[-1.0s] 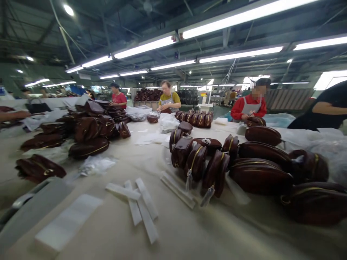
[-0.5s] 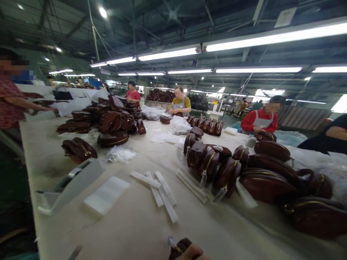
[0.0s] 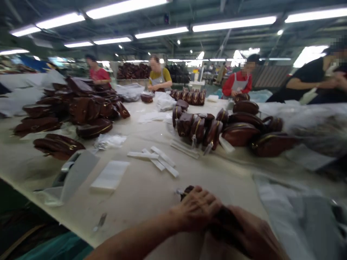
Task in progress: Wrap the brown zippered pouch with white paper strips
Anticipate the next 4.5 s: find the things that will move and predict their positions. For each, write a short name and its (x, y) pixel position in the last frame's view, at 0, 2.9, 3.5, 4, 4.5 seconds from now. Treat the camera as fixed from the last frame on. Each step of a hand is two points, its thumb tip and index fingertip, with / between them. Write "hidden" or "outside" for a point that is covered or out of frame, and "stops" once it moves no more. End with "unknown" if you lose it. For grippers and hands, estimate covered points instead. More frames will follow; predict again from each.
brown zippered pouch: (220, 220) hidden hidden (230, 221) (227, 222)
narrow folded white paper strip: (169, 167) (168, 167) (185, 173) (213, 183) (224, 205)
right hand: (227, 224)/(224, 220) (183, 167)/(177, 170) unknown

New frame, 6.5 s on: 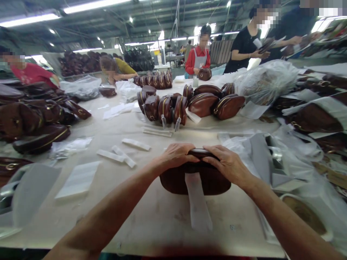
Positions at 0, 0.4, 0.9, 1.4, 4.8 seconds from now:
brown zippered pouch: (195, 176) (194, 169) (191, 164) (185, 162) (200, 172)
wide white paper band: (197, 201) (193, 180) (190, 174) (199, 173) (200, 170)
left hand: (199, 158)/(192, 155) (198, 153)/(191, 152) (202, 141)/(192, 148) (193, 145)/(198, 144) (203, 148)/(201, 150)
right hand: (204, 155)/(201, 147) (195, 192)/(189, 181) (189, 185)/(187, 172) (228, 181)/(226, 170) (204, 141)/(203, 141)

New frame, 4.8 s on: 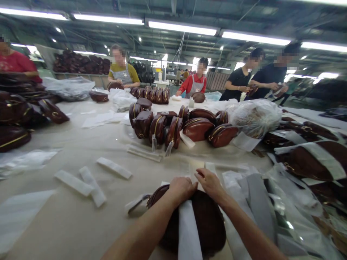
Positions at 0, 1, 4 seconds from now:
brown zippered pouch: (187, 220) (176, 196) (185, 200)
wide white paper band: (189, 225) (182, 167) (182, 169)
right hand: (195, 177)/(193, 175) (181, 171)/(183, 173) (180, 168)/(182, 175)

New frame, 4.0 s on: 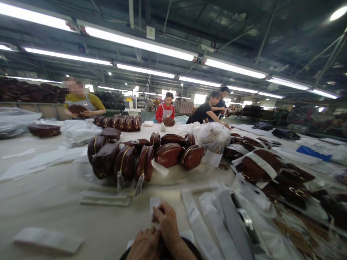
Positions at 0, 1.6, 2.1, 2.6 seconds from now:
brown zippered pouch: (163, 252) outside outside outside
wide white paper band: (155, 209) (157, 257) outside outside
right hand: (155, 207)/(158, 215) (157, 247)/(154, 253) (156, 249)/(157, 258) outside

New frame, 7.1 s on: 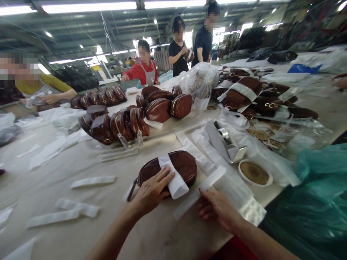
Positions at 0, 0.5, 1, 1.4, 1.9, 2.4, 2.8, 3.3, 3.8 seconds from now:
left hand: (166, 191)/(174, 173) (167, 188)/(175, 175) (166, 189)/(175, 178) (160, 190)/(161, 178) (155, 192)/(157, 180) (158, 194)/(157, 179) (156, 186)/(160, 182) (165, 188)/(167, 186) (154, 189)/(160, 185)
right hand: (196, 190)/(200, 203) (188, 177)/(186, 175) (184, 179)/(176, 174) (179, 181)/(166, 175) (179, 180)/(164, 175) (179, 178)/(165, 175) (179, 179)/(164, 177) (180, 182)/(164, 180) (181, 182)/(167, 179)

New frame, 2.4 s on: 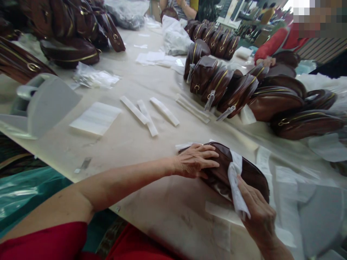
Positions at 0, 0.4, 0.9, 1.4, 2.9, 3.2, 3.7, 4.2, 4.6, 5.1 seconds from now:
brown zippered pouch: (234, 176) (235, 177) (234, 176) (231, 178) (236, 174) (236, 174) (239, 176) (240, 174) (240, 173) (242, 170)
wide white paper band: (237, 183) (234, 183) (233, 183) (231, 182) (236, 178) (234, 184) (238, 183) (239, 178) (238, 177) (240, 173)
long folded white paper strip: (247, 223) (247, 223) (247, 223) (247, 223) (247, 223) (244, 219) (241, 213) (238, 204) (240, 206) (239, 201)
left hand: (207, 178)/(218, 167) (207, 168)/(213, 169) (220, 184)/(220, 182) (210, 172)/(215, 173) (230, 190)/(241, 186) (224, 186)/(235, 186) (227, 182)/(239, 187) (227, 181)/(241, 183) (225, 181)/(241, 182) (229, 177)/(245, 177)
right hand: (242, 194)/(238, 179) (243, 196)/(239, 182) (240, 199)/(235, 184) (238, 197)/(232, 182) (236, 193)/(231, 180) (254, 217)/(253, 205) (242, 223)/(235, 211) (224, 210)/(216, 198) (228, 202)/(218, 190) (224, 202)/(218, 190)

